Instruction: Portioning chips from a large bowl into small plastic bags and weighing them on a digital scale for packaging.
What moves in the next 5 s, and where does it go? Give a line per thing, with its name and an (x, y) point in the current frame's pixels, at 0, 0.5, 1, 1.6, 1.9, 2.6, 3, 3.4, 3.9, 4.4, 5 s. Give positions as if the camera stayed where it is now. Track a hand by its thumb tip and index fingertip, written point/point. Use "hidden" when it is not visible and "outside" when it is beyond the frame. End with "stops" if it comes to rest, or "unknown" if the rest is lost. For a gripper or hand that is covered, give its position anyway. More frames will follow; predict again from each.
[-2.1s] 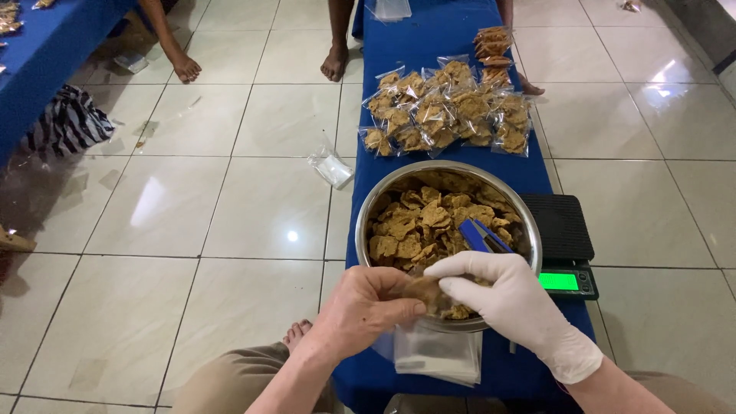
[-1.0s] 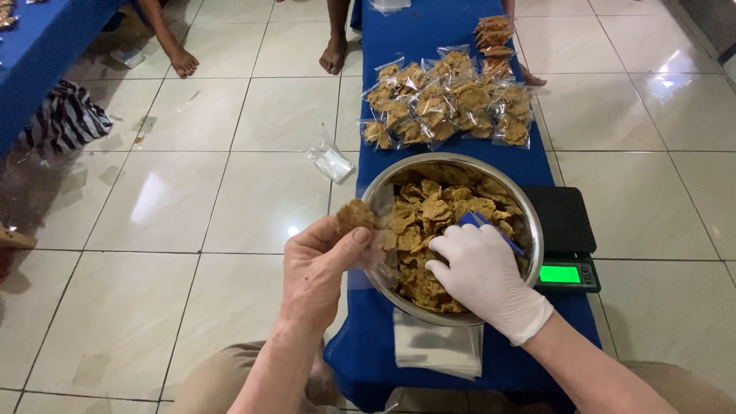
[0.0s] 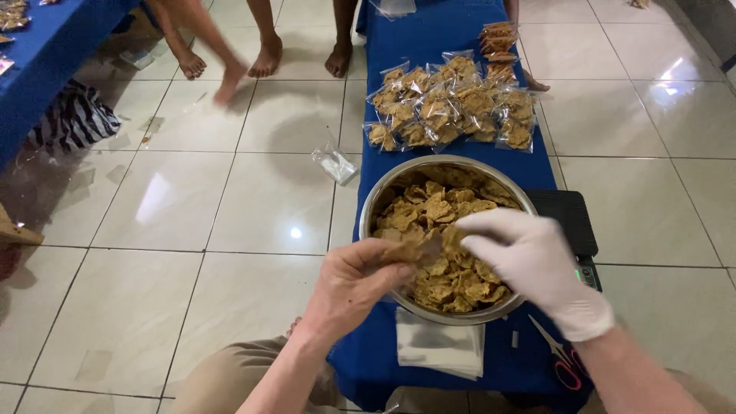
small clear plastic bag of chips: (414, 253) (434, 279) (428, 292) (422, 286) (421, 286) (400, 259) (417, 268) (437, 284) (441, 292) (439, 298) (438, 298)
golden fried chip: (454, 240) (452, 262) (442, 272) (432, 278) hidden hidden hidden hidden hidden hidden hidden
golden fried chip: hidden hidden hidden hidden hidden hidden (461, 260) (476, 263) (456, 280) (444, 294) hidden
left hand: (416, 269)/(415, 251) (433, 298)/(440, 280) (429, 329)/(441, 290) (437, 316)/(442, 278) (429, 302)/(435, 285) (401, 265)/(400, 254) (419, 283)/(416, 268) (433, 304)/(438, 285) (438, 311)/(442, 293) (436, 335)/(449, 292) (447, 327)/(450, 310)
right hand: (468, 245)/(455, 232) (474, 273)/(461, 247) (465, 276)/(450, 252) (453, 284)/(441, 261) (452, 293)/(434, 274) (463, 265)/(468, 283) (477, 259)/(464, 259) (502, 269)/(496, 246) (476, 295)/(462, 283) (473, 286)/(461, 273) (457, 287)/(449, 280)

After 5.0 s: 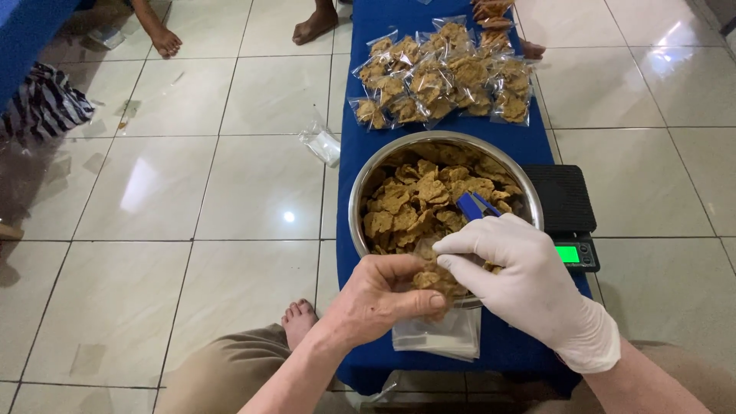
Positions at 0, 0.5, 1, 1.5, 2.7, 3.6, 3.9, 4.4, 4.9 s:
small clear plastic bag of chips: (431, 274) (418, 248) (383, 234) (390, 237) (388, 234) (444, 279) (444, 280) (434, 283) (419, 275)
golden fried chip: hidden hidden hidden hidden hidden (471, 258) (460, 265) (451, 274) hidden
left hand: (440, 304)/(444, 285) (414, 269)/(418, 243) (396, 240)/(390, 225) (400, 246)/(393, 237) (398, 245)/(389, 229) (441, 306)/(444, 282) (444, 311)/(444, 293) (444, 318)/(436, 290) (439, 300)/(433, 271)
right hand: (451, 262)/(442, 255) (487, 235)/(480, 224) (435, 233)/(446, 246) (450, 242)/(441, 250) (464, 254)/(476, 268) (484, 238)/(478, 244) (473, 242)/(467, 248) (457, 248)/(447, 253) (444, 261)/(423, 264)

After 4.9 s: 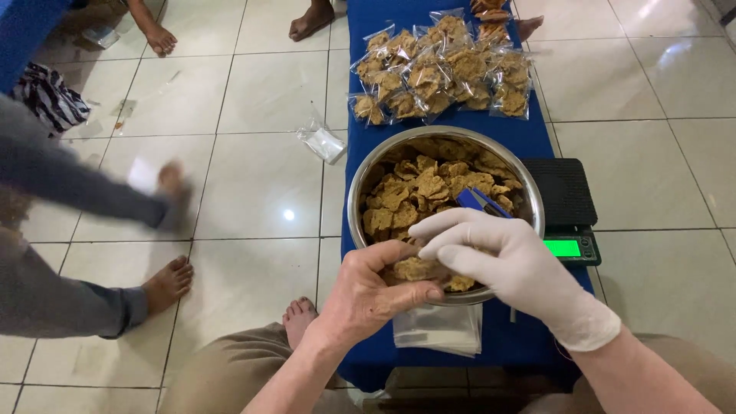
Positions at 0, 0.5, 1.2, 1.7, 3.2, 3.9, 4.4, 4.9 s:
small clear plastic bag of chips: (419, 270) (416, 270) (369, 228) (366, 229) (434, 276) (427, 263) (434, 256) (431, 248)
left hand: (440, 295)/(433, 266) (445, 298)/(439, 263) (374, 225)/(371, 209) (365, 231)/(364, 210) (436, 304)/(437, 276) (435, 285)/(436, 258) (439, 280)/(437, 262) (435, 271)/(434, 242)
right hand: (444, 255)/(423, 259) (445, 265)/(435, 258) (447, 245)/(441, 248) (440, 239)/(446, 252) (488, 276)/(482, 271) (465, 269)/(451, 259) (466, 275)/(447, 250) (459, 274)/(449, 264)

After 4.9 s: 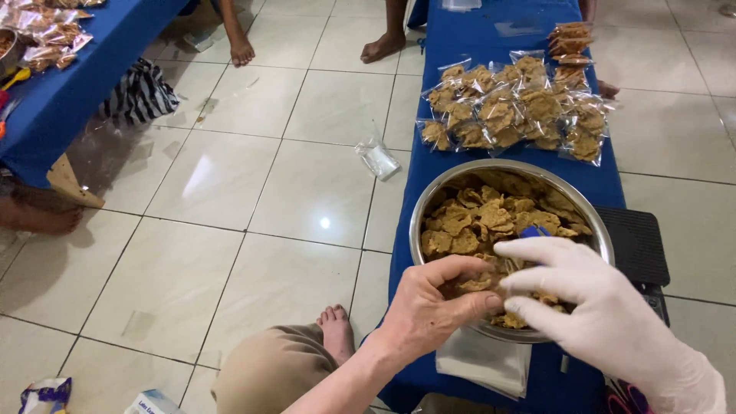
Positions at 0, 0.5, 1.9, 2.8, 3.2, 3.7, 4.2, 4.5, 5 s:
small clear plastic bag of chips: (484, 279) (497, 296) (627, 237) (627, 237) (627, 237) (627, 237) (627, 237) (627, 237) (649, 237)
left hand: (496, 303)/(496, 274) (496, 312)/(498, 284) (465, 291)/(470, 277) (451, 267)/(454, 253) (457, 257)/(460, 223) (464, 259)/(466, 228) (469, 261)/(476, 231) (473, 259)/(483, 232) (480, 261)/(488, 233)
right hand: (519, 311)/(507, 299) (528, 304)/(524, 303) (702, 268)/(678, 244) (733, 279)/(727, 294) (735, 258)/(717, 265) (701, 238)/(685, 250) (676, 243)/(674, 251) (682, 238)/(678, 259) (701, 240)/(702, 239)

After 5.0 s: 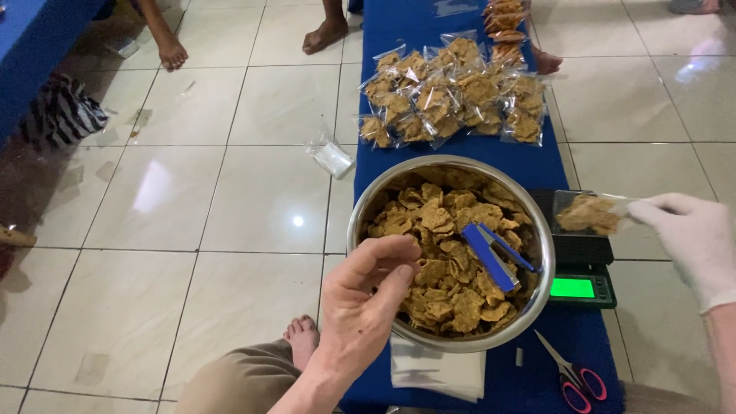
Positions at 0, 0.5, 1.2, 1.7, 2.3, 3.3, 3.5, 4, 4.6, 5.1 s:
small clear plastic bag of chips: (590, 214) (582, 242) (382, 252) (385, 241) (389, 248) (449, 307) (439, 290) (439, 294) (425, 297) (430, 295)
left hand: (408, 274)/(414, 243) (417, 283)/(428, 253) (384, 284)/(385, 243) (382, 278)/(380, 236) (387, 282)/(386, 242) (454, 321)/(460, 295) (437, 311)/(436, 272) (451, 333)/(454, 274) (411, 277)/(418, 267) (427, 279)/(419, 240)
right hand: (639, 210)/(640, 208) (646, 240)/(647, 238) (477, 270)/(463, 265) (459, 288)/(460, 289) (457, 288)/(460, 286) (490, 308)/(462, 284) (529, 279)/(493, 243) (472, 277)/(460, 271) (471, 280)/(465, 268) (473, 268)/(466, 256)

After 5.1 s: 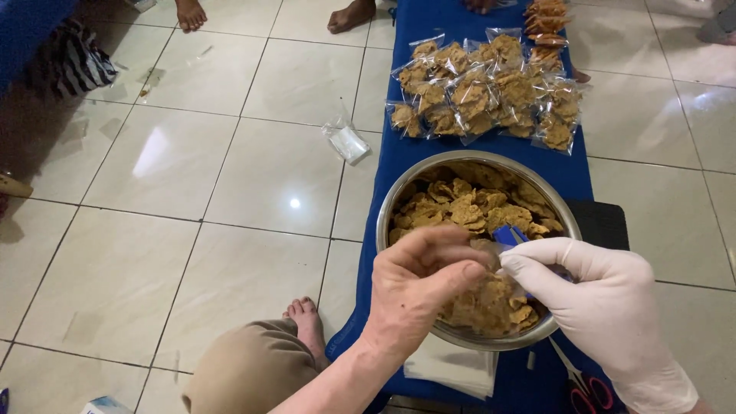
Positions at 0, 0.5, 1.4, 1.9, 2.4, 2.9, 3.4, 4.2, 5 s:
small clear plastic bag of chips: (483, 290) (480, 298) (476, 296) (479, 295) (482, 297) (480, 299) (481, 295) (484, 296) (491, 302)
left hand: (477, 274)/(468, 235) (477, 267)/(474, 263) (451, 269)/(460, 256) (449, 268)/(458, 264) (460, 279)/(464, 265) (460, 272)/(466, 245) (455, 276)/(467, 259) (448, 286)/(465, 275) (452, 289)/(471, 277)
right hand: (517, 269)/(510, 257) (516, 278)/(499, 239) (520, 278)/(512, 254) (534, 286)/(511, 277) (530, 295)/(512, 273) (522, 278)/(509, 265) (528, 280)/(515, 256) (533, 298)/(513, 285) (532, 289)/(523, 276)

